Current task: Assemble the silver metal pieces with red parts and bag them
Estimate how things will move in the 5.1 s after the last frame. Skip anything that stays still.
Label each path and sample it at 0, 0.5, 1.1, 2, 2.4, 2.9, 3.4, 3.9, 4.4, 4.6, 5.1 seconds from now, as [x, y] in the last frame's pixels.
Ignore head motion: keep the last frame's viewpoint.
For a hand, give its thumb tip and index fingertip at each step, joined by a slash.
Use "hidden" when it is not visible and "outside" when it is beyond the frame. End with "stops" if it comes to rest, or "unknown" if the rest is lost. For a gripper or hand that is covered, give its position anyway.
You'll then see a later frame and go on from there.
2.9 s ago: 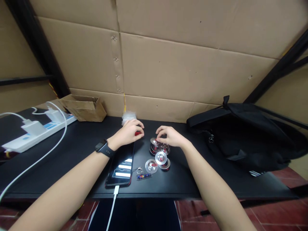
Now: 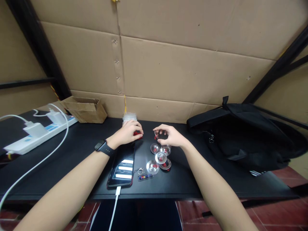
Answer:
silver metal disc with red part: [157, 135] [154, 128] [152, 133] [171, 134] hidden hidden hidden hidden hidden hidden hidden
silver metal disc with red part: [155, 148] [155, 148] [155, 148] [155, 148] [155, 148] [154, 144] [151, 132] [150, 129] [151, 129] [166, 127] [172, 133]
left hand: [143, 136]/[143, 135] [152, 133]/[154, 129] [148, 134]/[148, 134] [136, 136]/[136, 135] [139, 132]/[139, 133] [145, 134]/[146, 135] [152, 135]/[153, 133] [149, 130]/[149, 130] [148, 130]/[149, 130] [144, 132]/[143, 132] [139, 135]/[138, 134]
right hand: [159, 141]/[154, 132] [154, 135]/[157, 126] [151, 140]/[150, 129] [171, 138]/[170, 132] [164, 140]/[162, 133] [155, 141]/[155, 141] [154, 127]/[156, 131] [154, 129]/[155, 129] [155, 129]/[152, 124] [163, 132]/[162, 125] [170, 137]/[169, 131]

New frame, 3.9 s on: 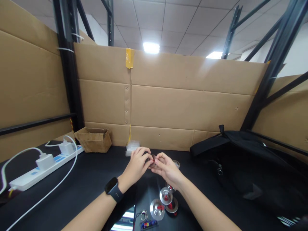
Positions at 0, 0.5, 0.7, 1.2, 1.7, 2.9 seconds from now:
silver metal disc with red part: [153, 160] [154, 160] [168, 157] [175, 163] [175, 163] hidden
silver metal disc with red part: [170, 186] [170, 186] [170, 186] [170, 186] [170, 186] [156, 164]
left hand: [152, 160]/[152, 161] [151, 161]/[152, 161] [147, 162]/[146, 162] [141, 166]/[141, 165] [143, 163]/[141, 164] [155, 165]/[156, 165]
right hand: [157, 160]/[158, 159] [158, 159]/[155, 154] [165, 162]/[164, 154] [174, 168]/[173, 160] [175, 168]/[172, 161] [155, 163]/[160, 164]

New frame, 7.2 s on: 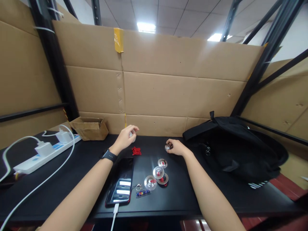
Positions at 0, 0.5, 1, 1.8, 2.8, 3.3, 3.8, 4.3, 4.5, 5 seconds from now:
silver metal disc with red part: [163, 164] [161, 162] [152, 145] [147, 147] [167, 147] [168, 147] [167, 146] [167, 146] hidden hidden
silver metal disc with red part: [158, 172] [158, 172] [158, 172] [158, 172] [158, 172] [158, 172] [158, 172] [156, 161] [156, 155] [149, 143]
left hand: [135, 133]/[139, 131] [134, 140]/[138, 139] [144, 147]/[147, 147] [145, 147]/[147, 148] [135, 149]/[135, 150] [135, 163]/[130, 156] [135, 166]/[133, 158] [135, 167]/[134, 159] [133, 167]/[134, 159] [147, 147]/[145, 147]
right hand: [169, 152]/[165, 144] [163, 164]/[160, 162] [153, 146]/[154, 146] [146, 155]/[146, 142] [165, 149]/[165, 145] [167, 151]/[167, 146] [162, 178]/[153, 165] [160, 169]/[151, 161] [158, 160]/[149, 152] [151, 147]/[153, 141]

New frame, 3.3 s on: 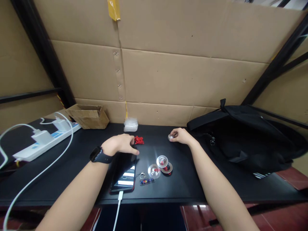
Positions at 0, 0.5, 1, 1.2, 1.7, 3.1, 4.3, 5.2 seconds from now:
silver metal disc with red part: [162, 161] [162, 161] [160, 151] [160, 144] [153, 133] [171, 133] [172, 137] [172, 137]
silver metal disc with red part: [167, 168] [167, 168] [167, 168] [167, 168] [167, 168] [167, 168] [164, 160] [152, 135]
left hand: [138, 152]/[132, 145] [138, 155]/[136, 147] [138, 156]/[137, 148] [137, 156]/[137, 148] [150, 137]/[149, 137] [136, 136]/[136, 137] [139, 132]/[139, 135] [152, 135]/[151, 136]
right hand: [171, 141]/[171, 136] [166, 167]/[157, 154] [164, 159]/[154, 151] [162, 150]/[153, 142] [156, 137]/[157, 131] [170, 139]/[168, 134] [169, 168]/[163, 163] [149, 143]/[150, 131]

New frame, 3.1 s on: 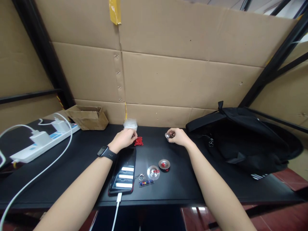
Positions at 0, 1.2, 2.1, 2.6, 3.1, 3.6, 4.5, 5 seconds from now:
silver metal disc with red part: [165, 164] [161, 161] [150, 137] [171, 134] [173, 134] [172, 136] stops
silver metal disc with red part: [154, 173] [154, 173] [154, 173] [154, 173] [154, 173] [154, 173] [154, 172] [152, 146]
left hand: [135, 137]/[136, 138] [138, 134]/[138, 137] [151, 136]/[150, 138] [137, 141]/[132, 139] [137, 159]/[133, 147] [138, 160]/[132, 148] [157, 169]/[157, 170] [151, 143]/[152, 144]
right hand: [169, 140]/[167, 135] [168, 170]/[162, 165] [148, 144]/[149, 133] [170, 138]/[170, 136] [171, 138]/[171, 135] [172, 140]/[170, 136] [169, 140]/[166, 134] [149, 153]/[150, 146]

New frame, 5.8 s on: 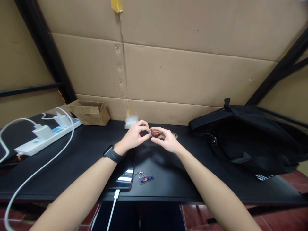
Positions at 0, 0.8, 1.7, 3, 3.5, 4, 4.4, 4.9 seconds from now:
silver metal disc with red part: [152, 133] [172, 134] stops
left hand: [152, 134]/[151, 134] [138, 131]/[138, 132] [138, 152]/[134, 147] [139, 148]/[132, 144] [131, 133]/[130, 134] [141, 133]/[140, 125] [138, 131]/[138, 127] [127, 133]/[129, 129]
right hand: [152, 139]/[150, 129] [173, 137]/[171, 134] [172, 140]/[170, 132] [172, 140]/[170, 132] [170, 141]/[170, 130] [161, 137]/[165, 127] [162, 137]/[165, 128] [172, 140]/[178, 129]

